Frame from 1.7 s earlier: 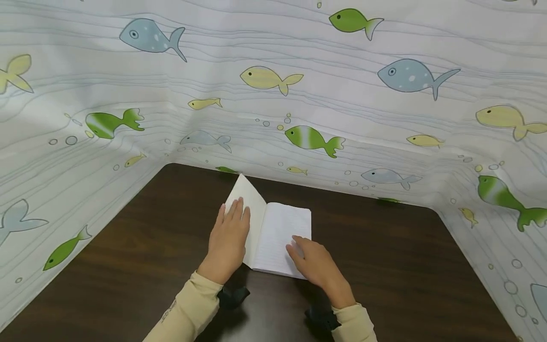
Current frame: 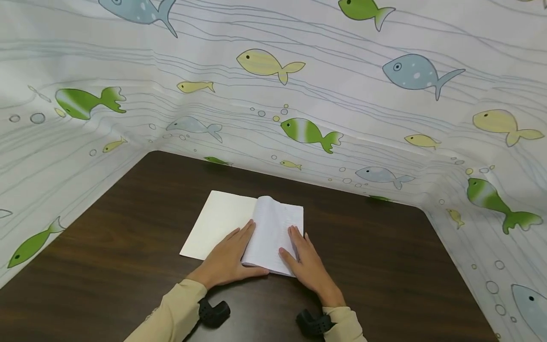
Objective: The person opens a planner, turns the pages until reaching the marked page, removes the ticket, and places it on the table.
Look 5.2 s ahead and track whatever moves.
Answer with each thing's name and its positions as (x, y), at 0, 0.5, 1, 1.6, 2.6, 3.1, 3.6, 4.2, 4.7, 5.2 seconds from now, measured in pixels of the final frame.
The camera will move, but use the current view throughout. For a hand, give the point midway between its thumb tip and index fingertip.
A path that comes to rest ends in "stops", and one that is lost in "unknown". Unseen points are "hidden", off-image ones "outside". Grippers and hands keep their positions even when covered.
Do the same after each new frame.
left hand: (255, 248) (255, 246) (247, 236) (225, 225) (260, 256) (259, 255) (259, 249) (257, 245) (232, 226) (259, 255)
right hand: (280, 241) (282, 240) (290, 233) (285, 238) (292, 238) (290, 239) (286, 238) (294, 232) stops

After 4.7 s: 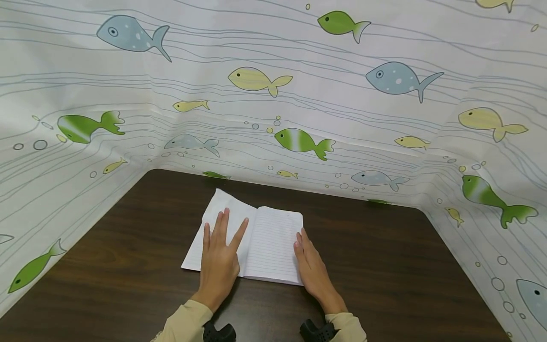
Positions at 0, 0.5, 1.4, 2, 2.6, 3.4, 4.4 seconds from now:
left hand: (230, 235) (259, 264) unknown
right hand: (295, 238) (295, 237) (292, 241) (291, 244) (279, 251) (278, 256) (289, 246)

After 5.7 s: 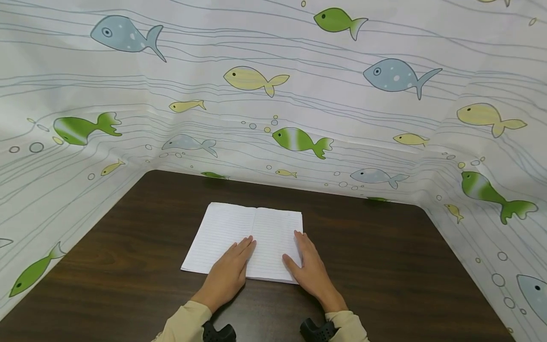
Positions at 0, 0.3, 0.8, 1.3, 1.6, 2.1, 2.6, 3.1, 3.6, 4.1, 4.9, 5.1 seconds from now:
right hand: (285, 246) (288, 247) (288, 249) (283, 251) (280, 251) (279, 251) (279, 251) (281, 249) (299, 236) (297, 237) (293, 241) (290, 244)

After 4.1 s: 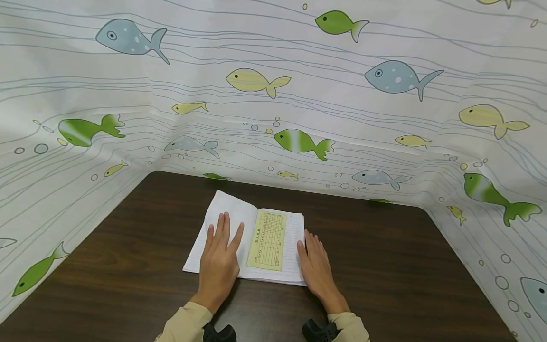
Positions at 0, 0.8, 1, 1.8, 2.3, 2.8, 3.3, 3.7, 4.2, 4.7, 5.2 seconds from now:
yellow paper ticket: (268, 239) (268, 239) (268, 239) (274, 243) (279, 248) (279, 250) (281, 248) (303, 237) (337, 245) (348, 249) (348, 252)
left hand: (229, 237) (246, 253) (246, 253) (259, 261) (264, 269) stops
right hand: (299, 238) (294, 243) (292, 245) (291, 248) (288, 248) (284, 252) (288, 253) (311, 240) (346, 245) (361, 257) (362, 255)

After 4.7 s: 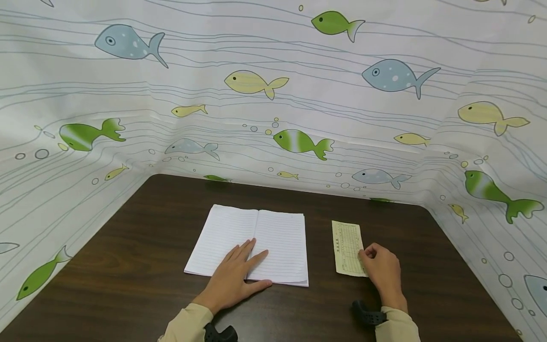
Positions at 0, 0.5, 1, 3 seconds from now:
right hand: (362, 257) (363, 255) (362, 252) (285, 257)

